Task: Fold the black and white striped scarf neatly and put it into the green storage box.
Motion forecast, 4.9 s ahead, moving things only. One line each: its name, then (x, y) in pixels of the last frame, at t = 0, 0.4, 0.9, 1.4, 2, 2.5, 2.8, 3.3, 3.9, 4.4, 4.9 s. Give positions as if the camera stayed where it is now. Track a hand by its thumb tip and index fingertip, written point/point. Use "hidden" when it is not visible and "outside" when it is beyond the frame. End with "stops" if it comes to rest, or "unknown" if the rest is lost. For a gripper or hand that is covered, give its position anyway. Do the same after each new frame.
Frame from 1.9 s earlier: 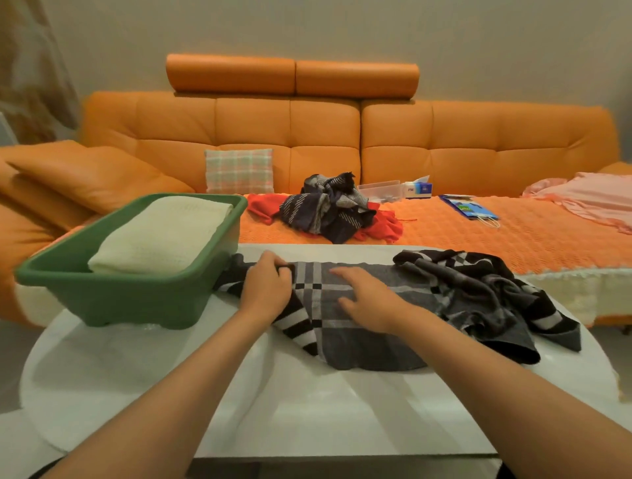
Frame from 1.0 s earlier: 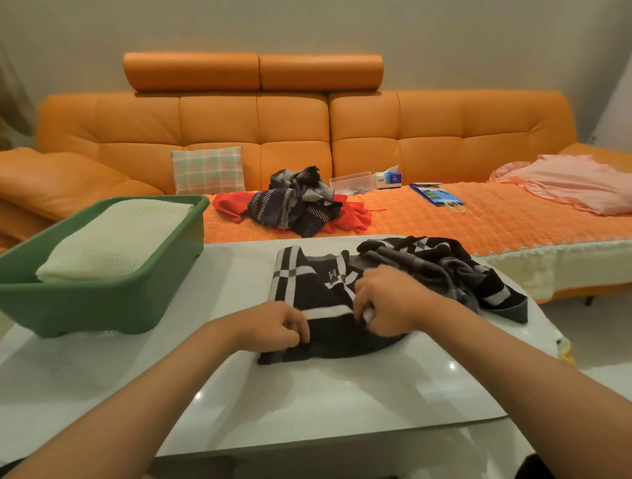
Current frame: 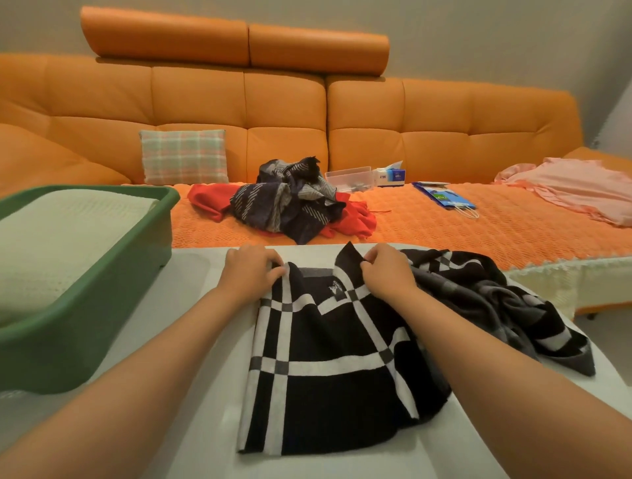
black, white and grey striped scarf: (380, 336) (380, 331) (386, 333) (410, 327) (405, 334) (344, 347) (341, 349) (329, 354) (353, 357) (349, 352) (368, 350)
left hand: (285, 260)/(283, 261) (254, 262)/(265, 251) (284, 304)/(282, 273) (316, 449)/(323, 361) (322, 371)/(308, 328) (201, 423)/(207, 343) (209, 381)/(205, 337) (385, 429)/(377, 415) (355, 318)/(353, 303) (360, 303)/(347, 270) (178, 354)/(191, 346)
right hand: (366, 262)/(367, 265) (383, 273)/(380, 260) (379, 306)/(369, 273) (393, 377)/(379, 370) (367, 377)/(360, 328) (232, 412)/(246, 347) (226, 391)/(228, 337) (464, 409)/(438, 404) (403, 309)/(390, 283) (370, 313)/(373, 285) (265, 361)/(256, 326)

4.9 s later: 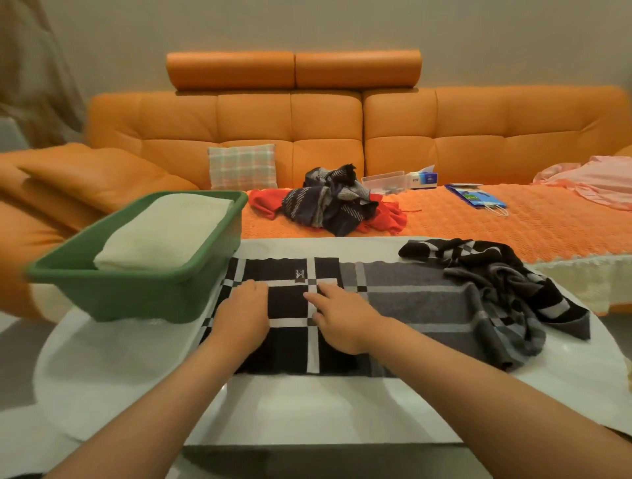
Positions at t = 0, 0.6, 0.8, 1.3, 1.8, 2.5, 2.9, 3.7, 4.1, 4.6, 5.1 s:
black, white and grey striped scarf: (390, 306) (385, 313) (410, 309) (447, 311) (439, 315) (426, 319) (397, 320) (378, 322) (374, 316) (372, 308) (388, 314)
left hand: (256, 301)/(263, 297) (218, 308)/(216, 318) (279, 275)/(275, 288) (433, 292)/(443, 299) (390, 314)/(395, 299) (362, 327)/(345, 328) (318, 287)/(313, 295) (286, 269)/(289, 270) (283, 261)/(284, 241) (293, 264)/(298, 257) (309, 293)/(307, 269)
right hand: (314, 309)/(307, 287) (292, 344)/(292, 311) (313, 303)/(310, 283) (424, 276)/(418, 290) (459, 296)/(454, 292) (424, 336)/(395, 315) (354, 299)/(365, 275) (361, 275)/(357, 272) (351, 264)/(339, 250) (377, 241)/(373, 247) (390, 278)/(396, 272)

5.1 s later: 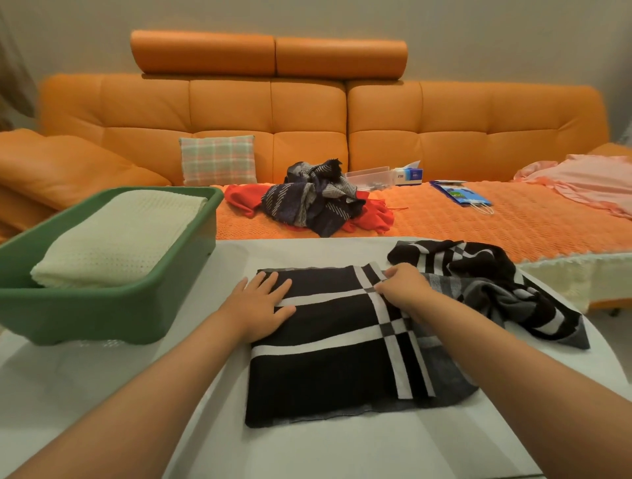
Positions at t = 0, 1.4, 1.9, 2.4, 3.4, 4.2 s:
black, white and grey striped scarf: (380, 326) (404, 339) (377, 329) (344, 321) (335, 320) (358, 321)
left hand: (294, 304)/(291, 276) (313, 384)/(314, 389) (314, 351)/(305, 306) (242, 333)/(240, 302) (460, 365)/(475, 369) (420, 255)/(419, 252)
right hand: (383, 286)/(389, 279) (394, 371)/(395, 383) (347, 371)/(345, 313) (276, 359)/(280, 309) (514, 310)/(502, 305) (464, 253)/(466, 252)

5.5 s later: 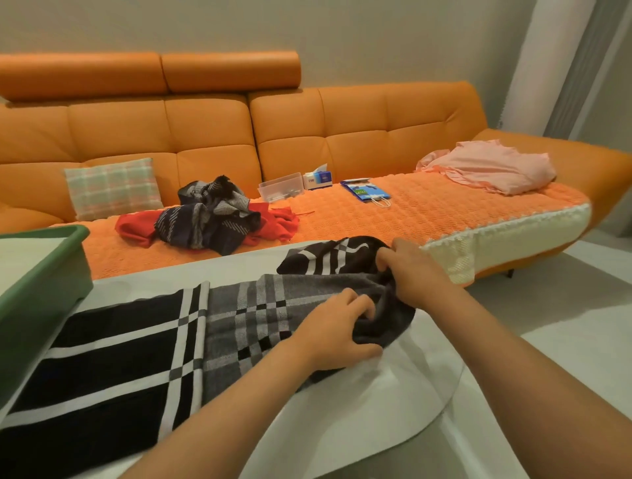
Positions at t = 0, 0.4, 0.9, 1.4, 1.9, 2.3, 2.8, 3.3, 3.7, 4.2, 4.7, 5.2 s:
black, white and grey striped scarf: (227, 341) (223, 345) (249, 339) (254, 338) (253, 339) (236, 337) (240, 343) (224, 348) (241, 346) (274, 341) (310, 324) (315, 326)
left hand: (379, 349)/(372, 321) (362, 337)/(358, 342) (299, 280)/(307, 283) (291, 283)/(295, 284) (290, 277)/(295, 262) (295, 306)/(294, 284) (231, 346)/(229, 335) (104, 388)/(111, 354) (20, 424)/(10, 418) (148, 285)/(140, 298) (254, 310)/(278, 304) (245, 340)/(249, 318)
right hand: (395, 279)/(382, 269) (402, 325)/(390, 332) (350, 283)/(328, 273) (323, 283)/(322, 288) (334, 266)/(328, 261) (294, 290)/(291, 272) (252, 334)/(250, 300) (181, 372)/(182, 342) (155, 396)/(159, 355) (186, 310)/(195, 284) (291, 313)/(310, 287) (339, 312)/(334, 271)

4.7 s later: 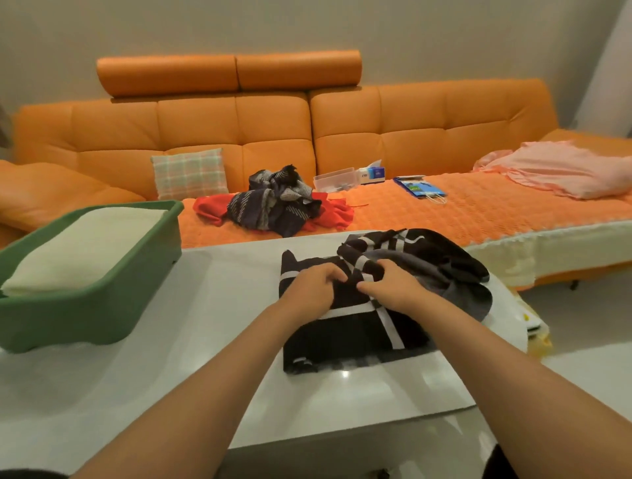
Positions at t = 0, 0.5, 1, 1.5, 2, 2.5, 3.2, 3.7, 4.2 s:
black, white and grey striped scarf: (375, 298) (379, 302) (344, 308) (293, 317) (300, 314) (298, 316) (282, 316) (254, 317) (243, 317)
left hand: (326, 280)/(346, 277) (317, 305)/(318, 288) (259, 318)/(272, 290) (216, 290)/(222, 276) (242, 286)/(245, 264) (233, 276)/(231, 267) (241, 314)/(233, 288) (196, 315)/(197, 292) (336, 291)/(329, 285)
right hand: (359, 286)/(374, 267) (401, 291)/(398, 254) (337, 319)/(320, 297) (303, 265)/(304, 259) (324, 268)/(322, 243) (294, 282)/(293, 267) (268, 328)/(278, 286) (233, 324)/(238, 299) (373, 288)/(350, 271)

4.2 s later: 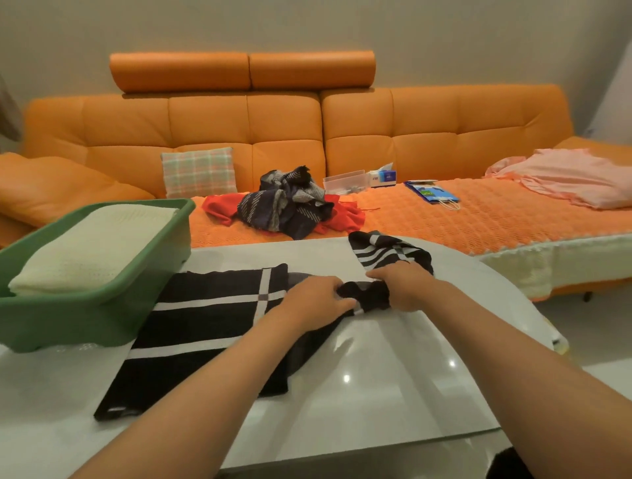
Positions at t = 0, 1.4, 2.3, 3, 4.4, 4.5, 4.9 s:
black, white and grey striped scarf: (257, 321) (321, 333) (324, 332) (331, 326) (337, 323) (338, 322) (344, 325)
left hand: (355, 298)/(346, 291) (363, 271)/(379, 269) (377, 281)/(380, 284) (342, 272)/(344, 268) (287, 340)/(275, 302) (268, 332)/(260, 302) (161, 348)/(148, 340)
right hand: (392, 295)/(367, 277) (461, 238)/(462, 230) (439, 272)/(439, 276) (429, 264)/(431, 265) (314, 382)/(301, 335) (307, 366)/(298, 335) (256, 352)/(256, 318)

